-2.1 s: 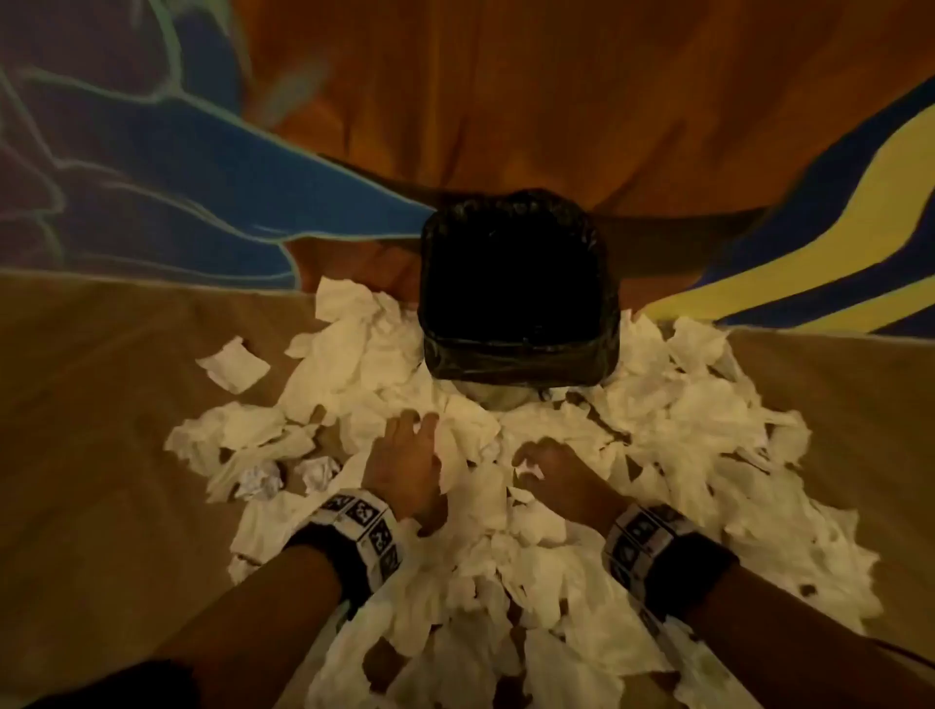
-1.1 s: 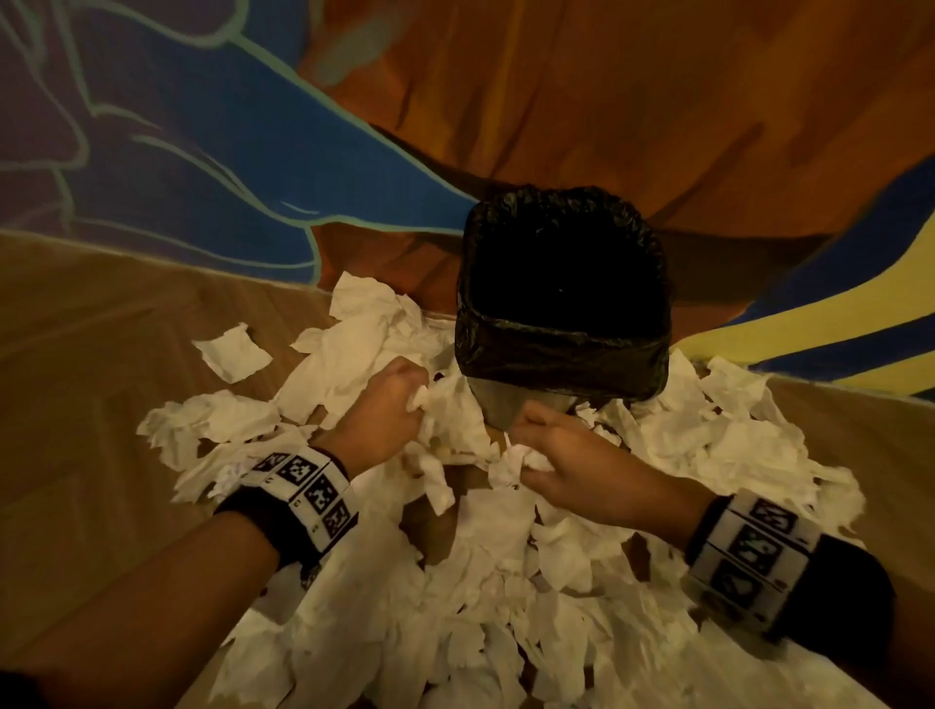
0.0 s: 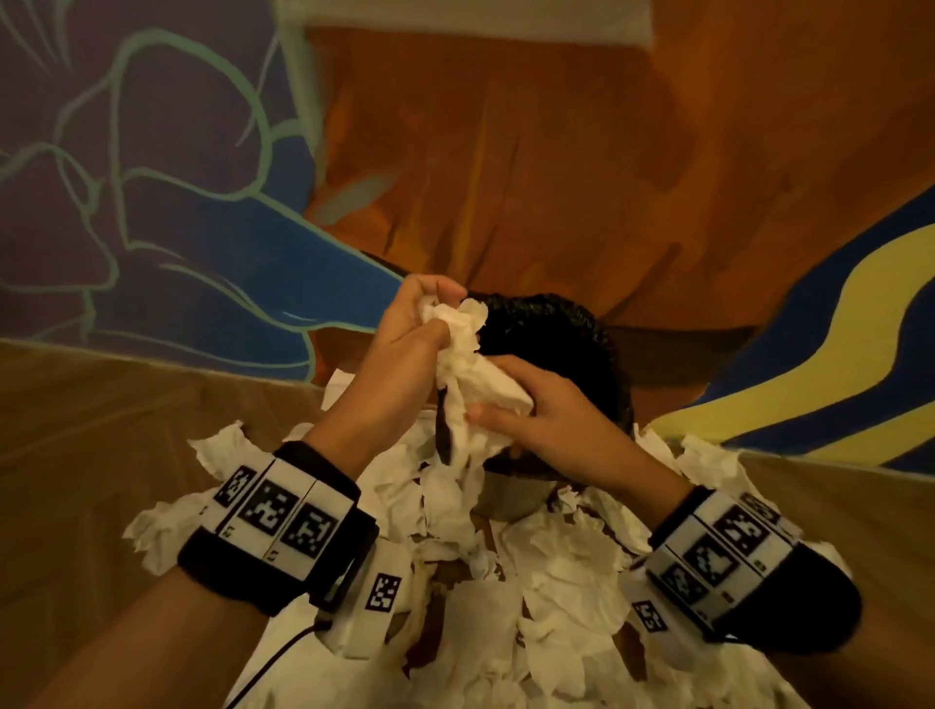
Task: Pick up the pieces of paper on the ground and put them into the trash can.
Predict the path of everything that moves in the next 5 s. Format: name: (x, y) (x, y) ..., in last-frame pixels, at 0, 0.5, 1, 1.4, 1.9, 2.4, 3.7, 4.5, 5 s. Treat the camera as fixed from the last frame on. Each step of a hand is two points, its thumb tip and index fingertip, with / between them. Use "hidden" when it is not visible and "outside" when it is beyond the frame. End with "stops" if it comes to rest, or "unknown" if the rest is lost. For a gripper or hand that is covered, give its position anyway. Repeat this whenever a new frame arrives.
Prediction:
bunch of torn white paper: (470, 377) (479, 332) (504, 408) (504, 408) (504, 408) (504, 408) (504, 408) hidden hidden
small crumpled white paper: hidden hidden (494, 570) (474, 570) (542, 356) hidden hidden hidden hidden
twisted yellowish paper strip: (416, 602) (416, 602) (416, 602) (417, 572) (418, 543) (485, 344) (520, 416) (520, 416) hidden
torn white paper piece: hidden (446, 510) (446, 510) (446, 510) (446, 510) (446, 510) (454, 533) (447, 306) (534, 386)
white paper scrap: hidden hidden hidden hidden (479, 620) (479, 620) (556, 531) (525, 378) hidden
left hand: (445, 340)/(467, 300) (478, 321)/(462, 281) (515, 343)/(503, 323) (433, 613)/(445, 572) (415, 547)/(428, 532) (482, 321)/(479, 313) (449, 529)/(451, 518) (444, 348)/(431, 317) (507, 360)/(489, 321)
right hand: (467, 400)/(459, 372) (516, 396)/(505, 351) (484, 573)/(476, 563) (469, 575)/(472, 560) (539, 370)/(550, 367) (549, 386)/(546, 385) (514, 540)/(527, 524) (522, 376)/(521, 358) (575, 434)/(561, 408)

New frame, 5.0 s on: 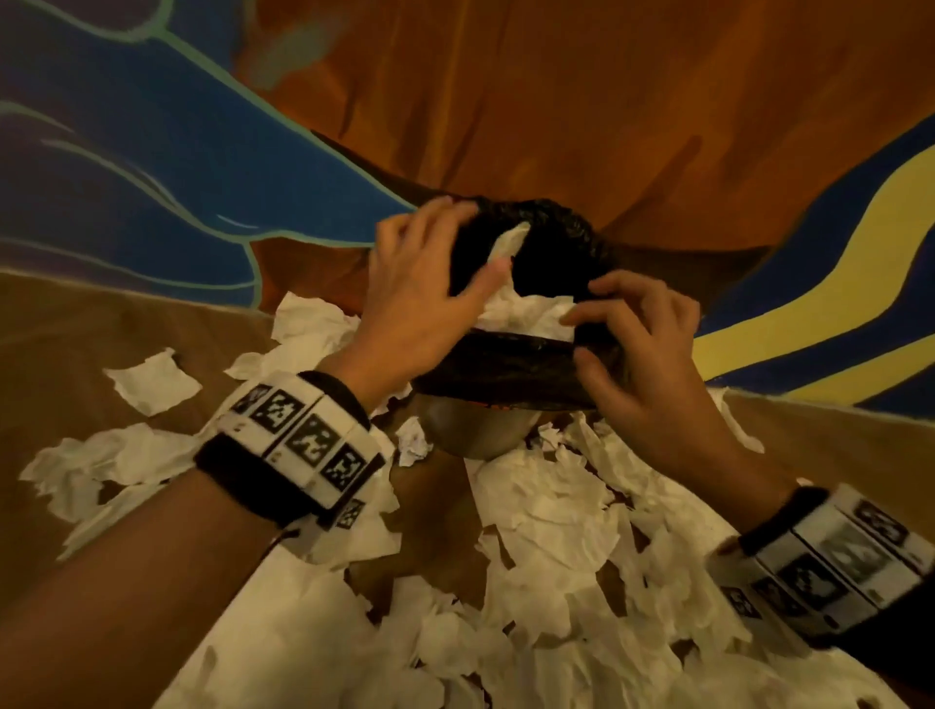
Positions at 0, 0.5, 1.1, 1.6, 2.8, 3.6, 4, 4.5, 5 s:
crumpled paper ball: (412, 440) (412, 440) (464, 460) (446, 329) hidden hidden hidden hidden hidden
bunch of torn white paper: (544, 504) (544, 504) (580, 516) (603, 404) (520, 313) (520, 313) hidden hidden hidden
large bunch of white tissue: hidden hidden hidden hidden (443, 651) (452, 591) (418, 413) (462, 297) (528, 262)
torn white paper piece: hidden hidden hidden hidden hidden (560, 539) (579, 293) hidden hidden
left hand: (499, 257)/(476, 210) (406, 449)/(398, 408) (477, 478)/(476, 451) (479, 347)/(481, 313) (471, 513)/(478, 479) (451, 517)/(476, 533) (412, 270)/(423, 311) (416, 216)/(420, 196) (533, 289)/(534, 224)
right hand: (579, 349)/(564, 318) (522, 513)/(518, 465) (570, 462)/(560, 465) (605, 336)/(610, 321) (518, 377)/(508, 369) (537, 492)/(547, 524) (605, 221)/(592, 266) (479, 259)/(473, 181) (516, 260)/(521, 245)

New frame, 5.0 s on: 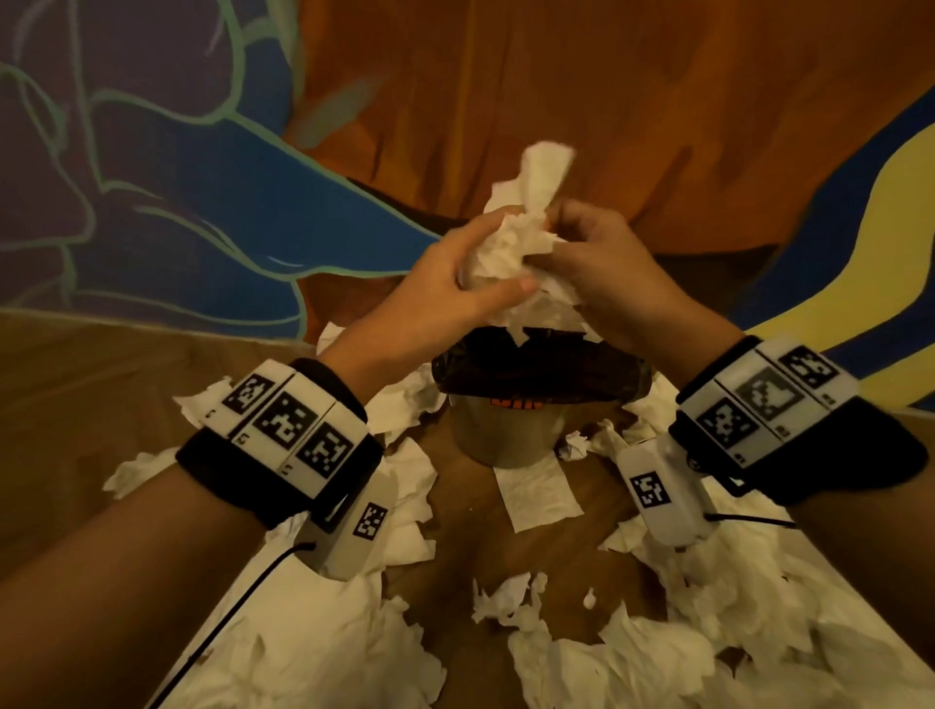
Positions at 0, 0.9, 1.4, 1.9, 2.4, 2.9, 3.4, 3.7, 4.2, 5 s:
large bunch of white tissue: (526, 251) (543, 304) (543, 304) (543, 304) (543, 304) (543, 304) (543, 304) hidden hidden hidden
square white paper sheet: (536, 491) (536, 491) (559, 477) (548, 488) (596, 448) (583, 509) (589, 252) hidden hidden hidden
ragged white paper scraps: (514, 611) (514, 611) (514, 611) (514, 611) (514, 611) (521, 631) (523, 442) (496, 325) (537, 246) (535, 282)
left hand: (532, 273)/(531, 221) (543, 281)/(516, 302) (539, 512)/(543, 485) (482, 470)/(523, 414) (499, 521)/(523, 469) (508, 630)/(535, 605) (487, 414)/(525, 396) (459, 307)/(475, 301) (549, 271)/(558, 207) (541, 283)/(533, 204)
right hand: (517, 253)/(520, 239) (524, 511)/(508, 477) (561, 474)/(547, 474) (544, 494)/(527, 493) (584, 438)/(588, 450) (577, 514)/(573, 508) (577, 239)/(582, 219) (521, 263)/(524, 265) (556, 252)/(568, 242) (646, 492)/(624, 483)

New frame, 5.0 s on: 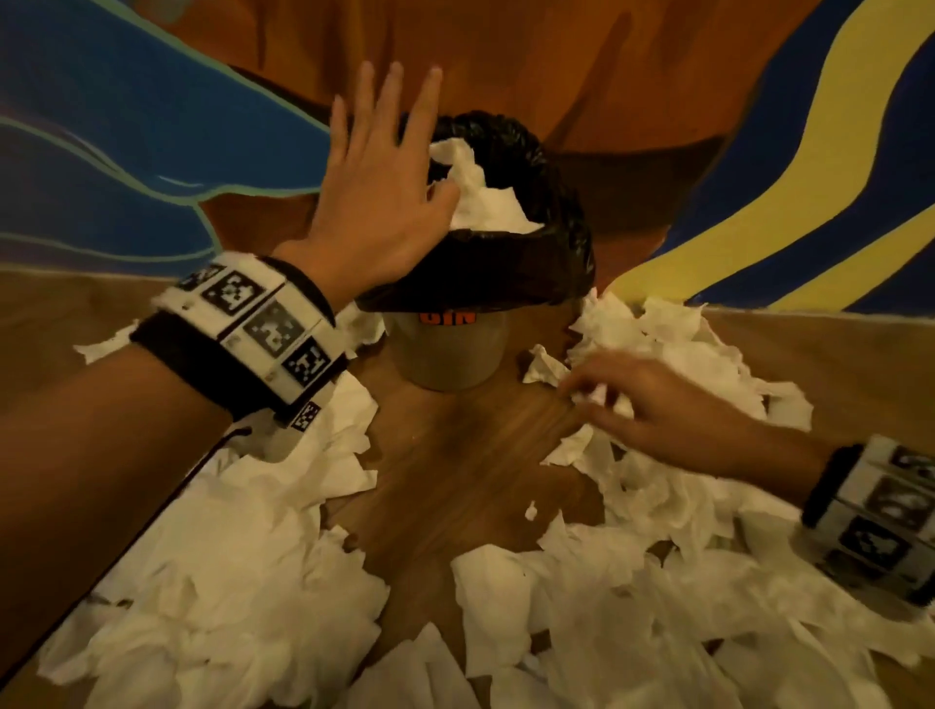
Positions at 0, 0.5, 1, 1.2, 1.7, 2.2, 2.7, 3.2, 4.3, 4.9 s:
bunch of white tissue pieces: (494, 602) (526, 609) (430, 581) (415, 694) (424, 569) (248, 113) (391, 142) (413, 165) (413, 165) hidden
white paper scrap: hidden (557, 549) (543, 502) (554, 570) (506, 416) (442, 95) (453, 147) hidden hidden hidden
crumpled paper ball: hidden hidden (476, 654) (476, 654) (476, 654) (476, 654) (476, 654) (476, 654) (420, 448) (361, 165)
crumpled white tissue sheet: hidden hidden outside outside outside outside outside outside (509, 593) (466, 137)
left hand: (450, 175)/(435, 75) (505, 659)/(525, 592) (419, 531)/(427, 530) outside/(441, 614) (427, 548)/(443, 514) (254, 172)/(232, 88) (386, 151)/(355, 112) (504, 288)/(505, 236) (433, 458)/(441, 447) (404, 162)/(366, 141)
right hand: (573, 402)/(552, 396) (567, 568)/(527, 510) (511, 513)/(520, 487) (518, 531)/(517, 517) (465, 382)/(476, 378) (494, 137)/(471, 76) (462, 163)/(473, 188) (521, 616)/(519, 597) (504, 603)/(508, 582) (480, 135)/(477, 113)

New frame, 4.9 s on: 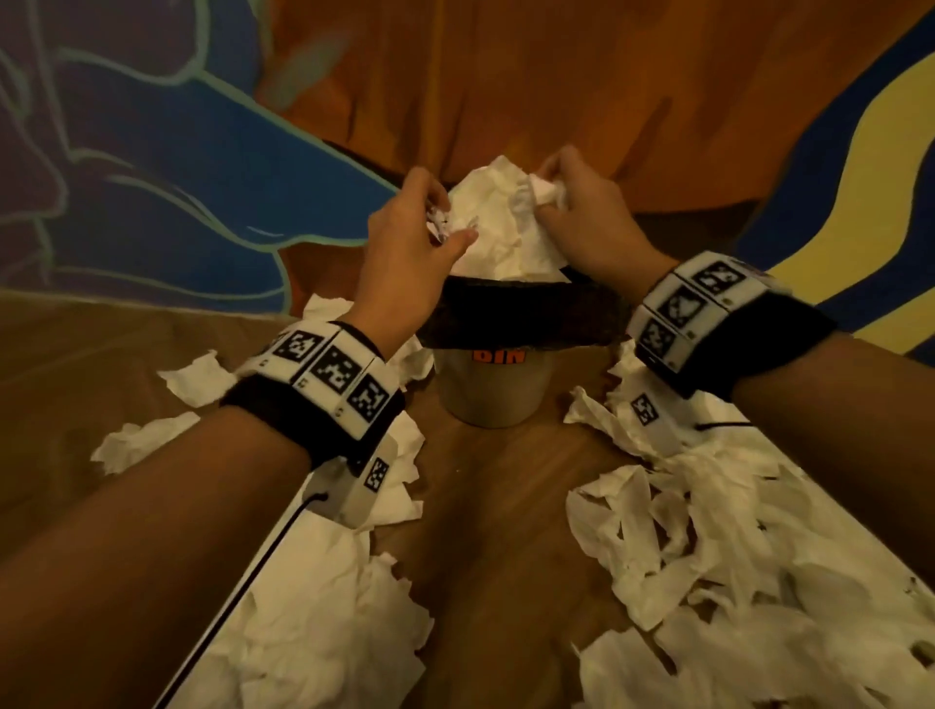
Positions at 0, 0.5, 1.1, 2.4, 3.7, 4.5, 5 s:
crumpled white tissue sheet: (529, 202) (537, 250) (537, 250) hidden hidden hidden hidden
crumpled paper ball: hidden hidden outside (453, 188) hidden hidden hidden
torn white paper piece: (628, 670) (628, 670) outside (568, 177) hidden hidden hidden
long white paper strip: hidden hidden hidden hidden hidden (675, 583) (625, 573)
left hand: (478, 222)/(447, 205) (522, 286)/(514, 217) outside (465, 204)/(463, 144) (632, 567)/(634, 528) (646, 544)/(633, 502) (571, 559)/(599, 550)
right hand: (540, 200)/(538, 182) (567, 223)/(567, 197) outside/(570, 682) (555, 129)/(564, 130) outside (640, 472)/(624, 459) (638, 507)/(628, 504)

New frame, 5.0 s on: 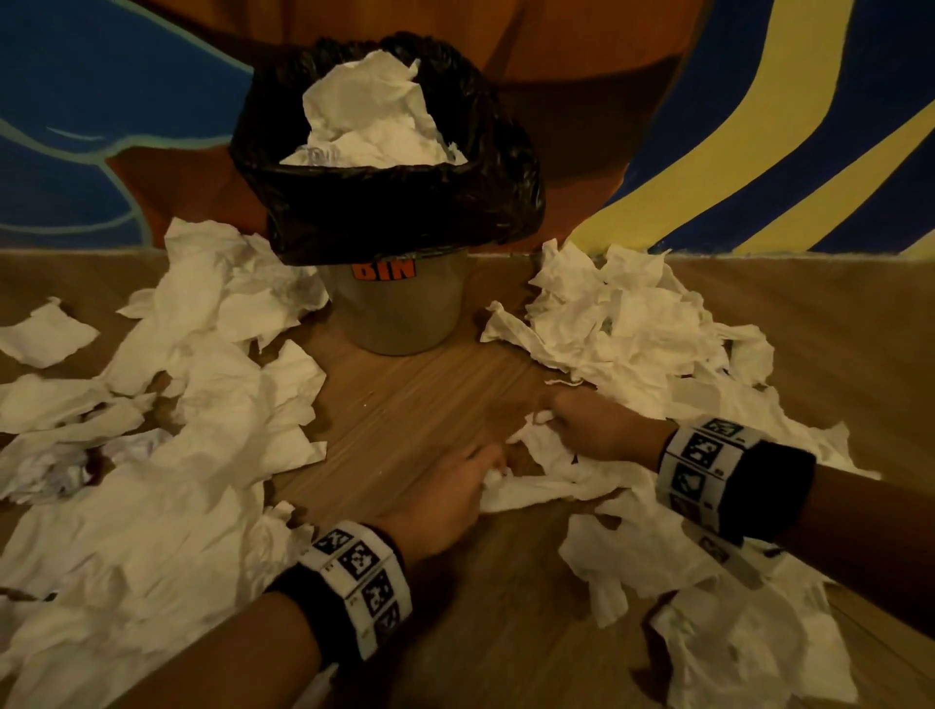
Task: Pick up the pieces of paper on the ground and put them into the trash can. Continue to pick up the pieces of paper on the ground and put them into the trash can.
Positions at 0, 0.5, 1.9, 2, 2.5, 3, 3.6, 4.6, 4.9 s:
long white paper strip: (533, 488) (403, 362) (386, 464) (403, 466) (428, 439) (437, 425) (453, 402) hidden hidden
bunch of torn white paper: (544, 436) (554, 231) (364, 139) (382, 147) (396, 145) (396, 145) (396, 145) hidden hidden
ragged white tissue piece: hidden (597, 478) (597, 478) (597, 478) (597, 478) (598, 486) (588, 354) (370, 92) (370, 92)
left hand: (480, 482)/(510, 469) (386, 238)/(398, 278) (366, 408)/(380, 384) (361, 452)/(375, 429) (428, 464)/(425, 448) (629, 612)/(623, 539) (464, 404)/(483, 425) (379, 86)/(329, 88) (581, 334)/(583, 283)
right hand: (555, 420)/(547, 418) (520, 116)/(518, 159) (377, 173)/(401, 187) (366, 132)/(374, 148) (542, 253)/(535, 276) (621, 501)/(594, 465) (573, 342)/(556, 335) (557, 109)/(538, 95) (661, 433)/(641, 440)

